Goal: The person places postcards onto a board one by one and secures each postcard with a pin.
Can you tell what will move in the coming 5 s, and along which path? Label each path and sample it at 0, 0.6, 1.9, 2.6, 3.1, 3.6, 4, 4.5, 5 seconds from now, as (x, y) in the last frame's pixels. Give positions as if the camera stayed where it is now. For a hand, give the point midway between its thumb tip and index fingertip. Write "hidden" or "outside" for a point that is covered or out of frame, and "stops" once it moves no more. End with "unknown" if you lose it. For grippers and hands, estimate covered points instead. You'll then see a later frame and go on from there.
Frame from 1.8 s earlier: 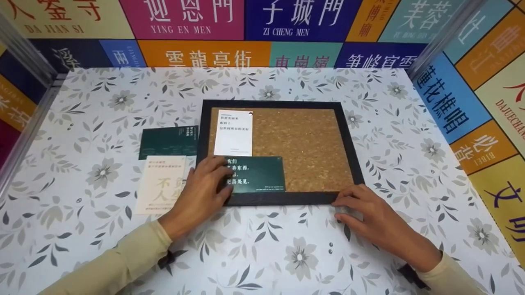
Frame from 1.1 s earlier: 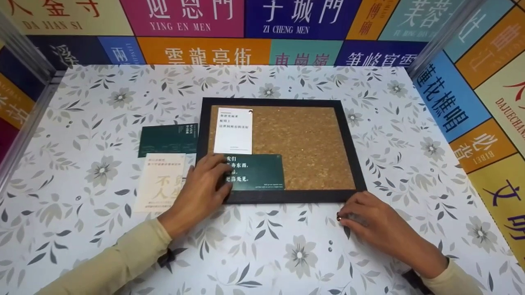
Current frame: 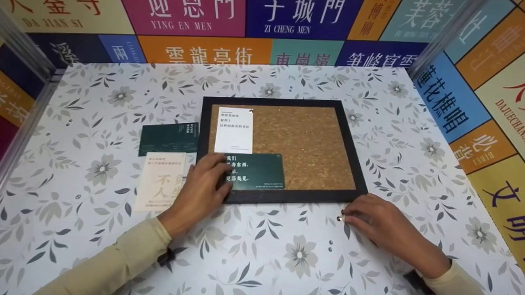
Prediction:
small metal thumbtack: (343, 212) (344, 211) (346, 213) (343, 214) (337, 208) (323, 196) (314, 191) hidden hidden
right hand: (347, 213) (349, 212) (352, 216) (346, 214) (341, 207) (327, 194) (318, 188) (316, 184) (315, 182)

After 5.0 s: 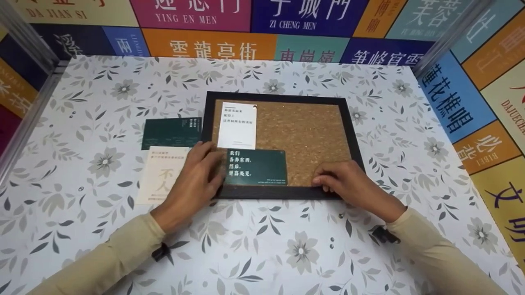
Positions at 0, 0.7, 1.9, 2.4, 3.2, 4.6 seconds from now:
small metal thumbtack: hidden hidden hidden (296, 158) (289, 155) (283, 151)
left hand: (230, 159) (217, 156) (218, 156) (221, 158) stops
right hand: (318, 179) (317, 172) (306, 161) (302, 157) (294, 153) (288, 147)

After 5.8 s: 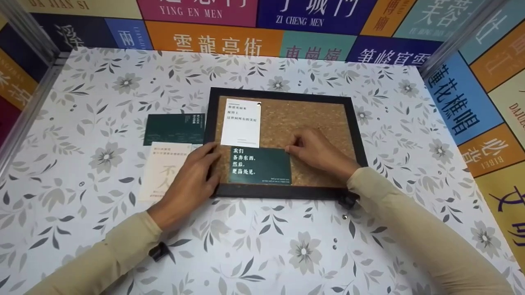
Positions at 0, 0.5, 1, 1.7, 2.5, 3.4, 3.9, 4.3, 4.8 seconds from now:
right hand: (293, 146) (292, 146) (291, 146) (291, 147) (312, 151) (356, 146) (364, 146) stops

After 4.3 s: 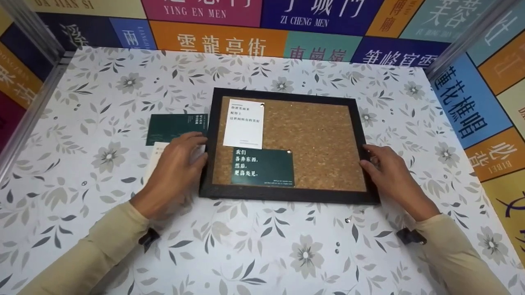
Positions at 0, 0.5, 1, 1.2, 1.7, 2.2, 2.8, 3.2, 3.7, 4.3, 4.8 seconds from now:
dark green postcard with large faint characters: (177, 129) (177, 129) (177, 129) (177, 129) (178, 128) (177, 128) (176, 127) (175, 126) (172, 123) (170, 122) (171, 104)
left hand: (210, 144) (196, 134) (183, 125) (181, 123) (179, 122) (177, 121) (177, 120) (174, 121) (169, 112) (162, 106) (158, 97)

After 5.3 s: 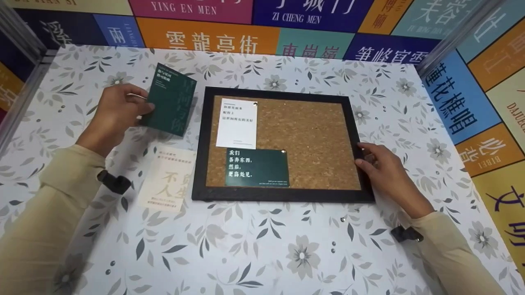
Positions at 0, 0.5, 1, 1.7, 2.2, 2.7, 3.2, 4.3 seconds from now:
dark green postcard with large faint characters: (168, 99) (178, 102) (198, 106) (222, 115) (238, 120) (252, 121) (264, 121) (273, 120)
left hand: (158, 98) (169, 103) (188, 107) (213, 115) (230, 119) (245, 119) (257, 120) (265, 119)

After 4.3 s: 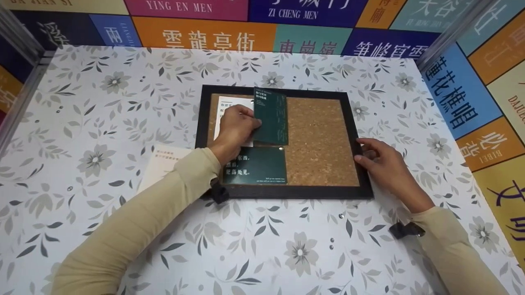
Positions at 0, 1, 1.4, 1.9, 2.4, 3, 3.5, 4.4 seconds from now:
dark green postcard with large faint characters: (270, 117) (274, 117) (277, 119) stops
left hand: (263, 116) (268, 112) (270, 113) (270, 119) (272, 123) (272, 126) (272, 129) unknown

